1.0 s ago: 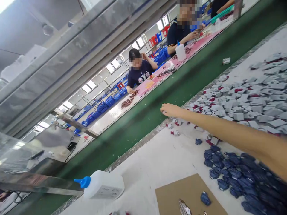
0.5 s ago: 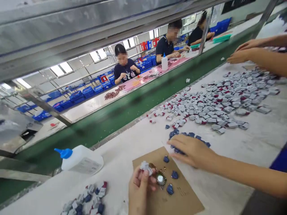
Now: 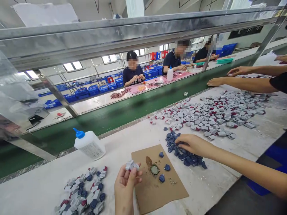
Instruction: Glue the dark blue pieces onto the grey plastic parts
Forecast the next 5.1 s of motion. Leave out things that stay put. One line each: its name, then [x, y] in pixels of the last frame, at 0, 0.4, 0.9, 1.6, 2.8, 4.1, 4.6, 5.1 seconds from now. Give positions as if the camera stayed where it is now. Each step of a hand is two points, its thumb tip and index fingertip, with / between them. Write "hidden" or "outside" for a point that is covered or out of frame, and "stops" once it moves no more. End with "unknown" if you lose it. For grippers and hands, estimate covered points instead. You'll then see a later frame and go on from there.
grey plastic part: [131, 165] [130, 181] [136, 181] [137, 183] [146, 202] [142, 201] hidden hidden
grey plastic part: [186, 94] [186, 94] [186, 94] [186, 94] [186, 94] [186, 94] [154, 107] [150, 119]
dark blue plastic piece: hidden [169, 158] [161, 166] [156, 166] [153, 195] [150, 198] hidden hidden
left hand: [138, 167]/[135, 165] [133, 185]/[131, 183] [137, 186]/[134, 182] [138, 188]/[134, 185] [151, 206]/[144, 204] [146, 204]/[141, 204] unknown
right hand: [181, 145]/[176, 146] [168, 166]/[166, 162] [160, 171]/[156, 167] [159, 168]/[147, 161] [152, 194]/[144, 190] [151, 206]/[146, 199] [153, 111]/[153, 111] [151, 122]/[146, 116]

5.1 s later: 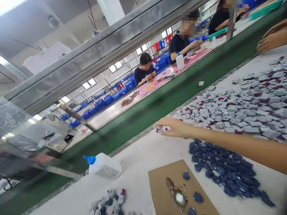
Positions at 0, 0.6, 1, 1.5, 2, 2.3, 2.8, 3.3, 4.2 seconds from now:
grey plastic part: [161, 128] hidden hidden outside outside outside outside outside outside
dark blue plastic piece: hidden hidden hidden hidden hidden [224, 179] [201, 188] [180, 195] outside
left hand: [153, 192]/[145, 176] outside outside outside outside outside outside outside outside
right hand: [162, 133]/[155, 126] outside outside outside [239, 192]/[223, 181] [234, 193]/[232, 192] [180, 209]/[176, 201] [179, 206]/[174, 200] outside

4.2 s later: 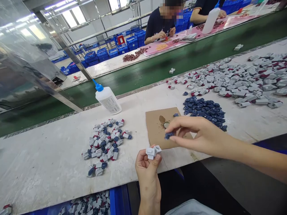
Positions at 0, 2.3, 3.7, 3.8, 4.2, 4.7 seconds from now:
grey plastic part: [153, 152] hidden [131, 140] stops
grey plastic part: [172, 70] [156, 84] [152, 140] [149, 141] [155, 145] [168, 149]
dark blue plastic piece: [169, 136] hidden [133, 136] stops
dark blue plastic piece: hidden hidden [170, 122] [166, 123] [168, 126] [171, 138]
right hand: [171, 135]/[167, 133] [152, 97]/[145, 87] [175, 125]/[169, 124] [170, 124]/[165, 125] [169, 127]/[164, 123] [172, 140]/[166, 136]

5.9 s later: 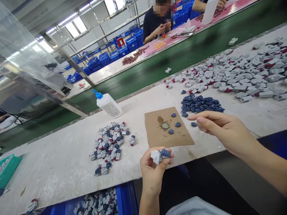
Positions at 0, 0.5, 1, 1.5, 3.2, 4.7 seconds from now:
grey plastic part: [157, 156] [157, 163] [131, 147] hidden hidden hidden
grey plastic part: [168, 70] [168, 70] [168, 70] [168, 70] hidden [152, 163]
dark blue plastic piece: [165, 153] [165, 157] [133, 141] hidden hidden hidden
dark blue plastic piece: [203, 128] [203, 128] [204, 127] [205, 126] hidden [165, 154]
left hand: [169, 158]/[164, 150] [161, 158]/[157, 150] [134, 144]/[131, 136] [131, 132]/[130, 127] [142, 82]/[141, 85] [157, 158]/[153, 156]
right hand: [195, 117]/[188, 120] [204, 122]/[205, 114] unknown

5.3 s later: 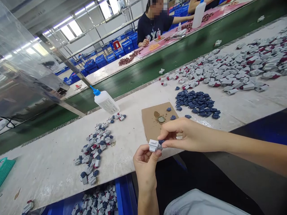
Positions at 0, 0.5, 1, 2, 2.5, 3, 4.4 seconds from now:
grey plastic part: [155, 146] [157, 141] [161, 136] hidden hidden [118, 136] [118, 136]
grey plastic part: [161, 71] [161, 71] [161, 71] [161, 71] [155, 62] [141, 107] [149, 132]
dark blue plastic piece: [161, 143] [163, 139] [167, 136] hidden hidden hidden [122, 136]
dark blue plastic piece: hidden hidden hidden hidden hidden [176, 121] [161, 129]
left hand: [159, 147]/[154, 147] [162, 143]/[158, 144] [167, 138]/[162, 140] [144, 87]/[137, 80] [141, 82]/[137, 80] [138, 119]/[134, 116] [154, 138]/[149, 139]
right hand: [163, 145]/[162, 144] [164, 142]/[163, 141] [183, 85]/[162, 92] [186, 115]/[185, 117] unknown

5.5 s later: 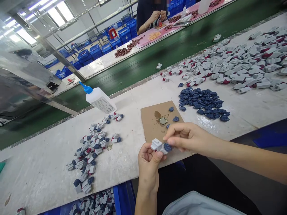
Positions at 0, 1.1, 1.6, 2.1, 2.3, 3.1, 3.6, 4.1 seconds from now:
grey plastic part: [158, 146] hidden [126, 142] stops
grey plastic part: [159, 66] [157, 61] [170, 109] [148, 154] [141, 161] [136, 156] [136, 157] [139, 157]
dark blue plastic piece: [167, 147] hidden [127, 138] stops
dark blue plastic piece: [183, 109] [183, 109] [183, 109] [183, 109] [182, 111] [182, 119] [167, 116] [163, 121]
left hand: [161, 149]/[156, 147] [149, 72]/[146, 70] [147, 120]/[145, 115] [139, 153]/[135, 146] [136, 158]/[133, 151] [137, 155]/[134, 152] [139, 154]/[134, 151] [147, 154]/[142, 148]

